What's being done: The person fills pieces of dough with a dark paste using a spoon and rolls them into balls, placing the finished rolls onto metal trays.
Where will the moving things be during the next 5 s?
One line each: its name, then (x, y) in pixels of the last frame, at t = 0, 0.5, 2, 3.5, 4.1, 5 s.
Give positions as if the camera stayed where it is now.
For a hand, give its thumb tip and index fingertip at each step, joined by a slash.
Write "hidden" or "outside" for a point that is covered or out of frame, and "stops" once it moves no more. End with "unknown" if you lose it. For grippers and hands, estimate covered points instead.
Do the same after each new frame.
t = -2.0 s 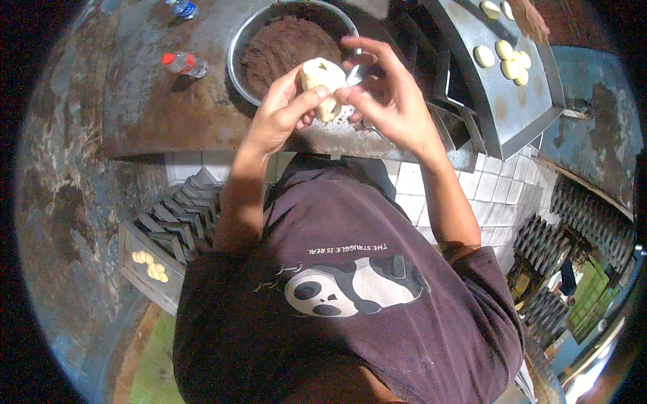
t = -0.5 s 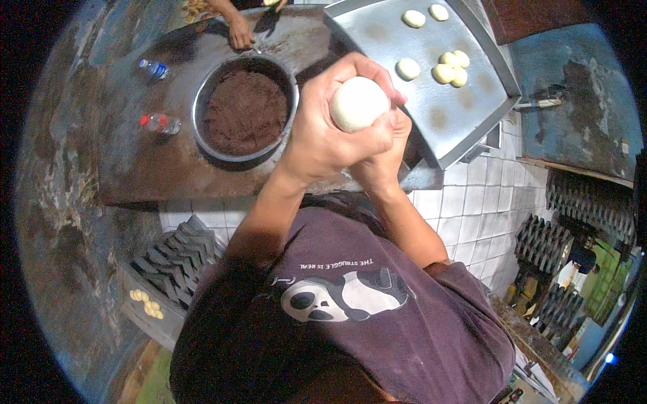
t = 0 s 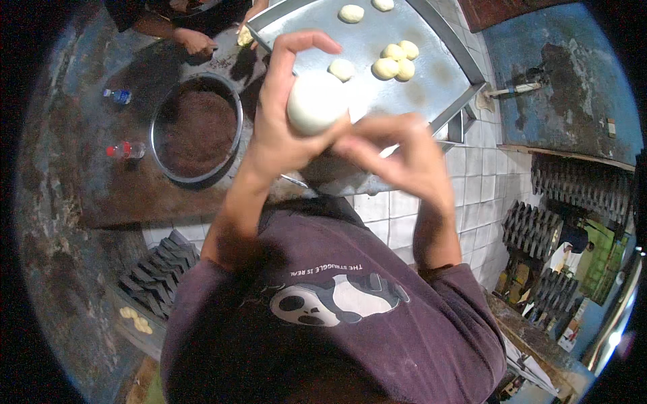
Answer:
pale dough ball: (317, 102) (386, 118) (378, 121) stops
pale dough piece: (407, 49) (407, 49) (438, 65) (242, 166) (183, 182) (162, 176)
left hand: (354, 114)/(336, 53) (358, 133)/(365, 74) (374, 102)/(361, 63) (246, 178)/(231, 149) (198, 185)/(195, 179) (179, 175)/(178, 165)
right hand: (346, 143)/(344, 116) (385, 128)/(382, 106) (443, 71)/(438, 60) (261, 141)/(267, 143) (296, 171)/(290, 161) (300, 186)/(298, 171)

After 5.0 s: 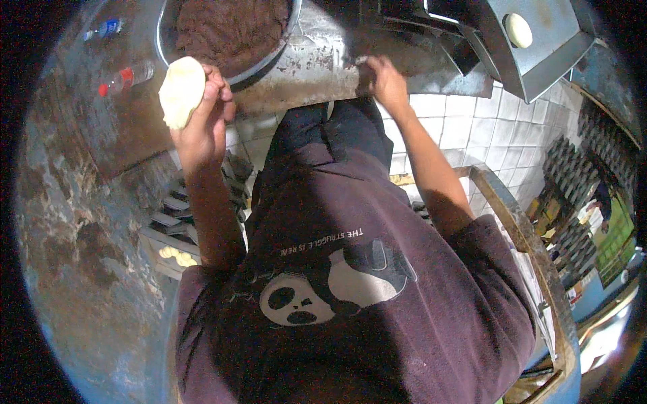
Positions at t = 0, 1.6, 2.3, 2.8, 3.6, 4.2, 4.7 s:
pale dough piece: (182, 92) (163, 106) (169, 109) (189, 99) (231, 72) (229, 90) (242, 70)
metal spoon: (361, 61) (342, 69) (341, 59) (349, 65) (246, 69) (263, 89) (279, 63)
left hand: (213, 81)/(208, 67) (192, 95)/(182, 80) (195, 95)/(191, 85) (218, 94)/(205, 87) (262, 81)/(238, 57) (249, 100)/(238, 71) (266, 78)/(247, 51)
right hand: (373, 78)/(371, 60) (356, 81)/(351, 63) (354, 73)/(346, 56) (362, 80)/(356, 60) (304, 84)/(264, 66) (324, 115)/(284, 94) (311, 80)/(302, 75)

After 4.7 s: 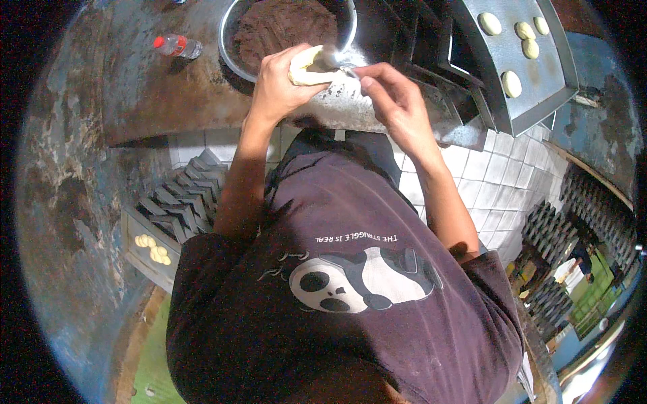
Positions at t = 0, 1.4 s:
pale dough piece: (308, 67) (335, 45)
left hand: (325, 79)/(318, 54) (336, 46)/(351, 41)
right hand: (367, 87)/(357, 83) (334, 82)/outside

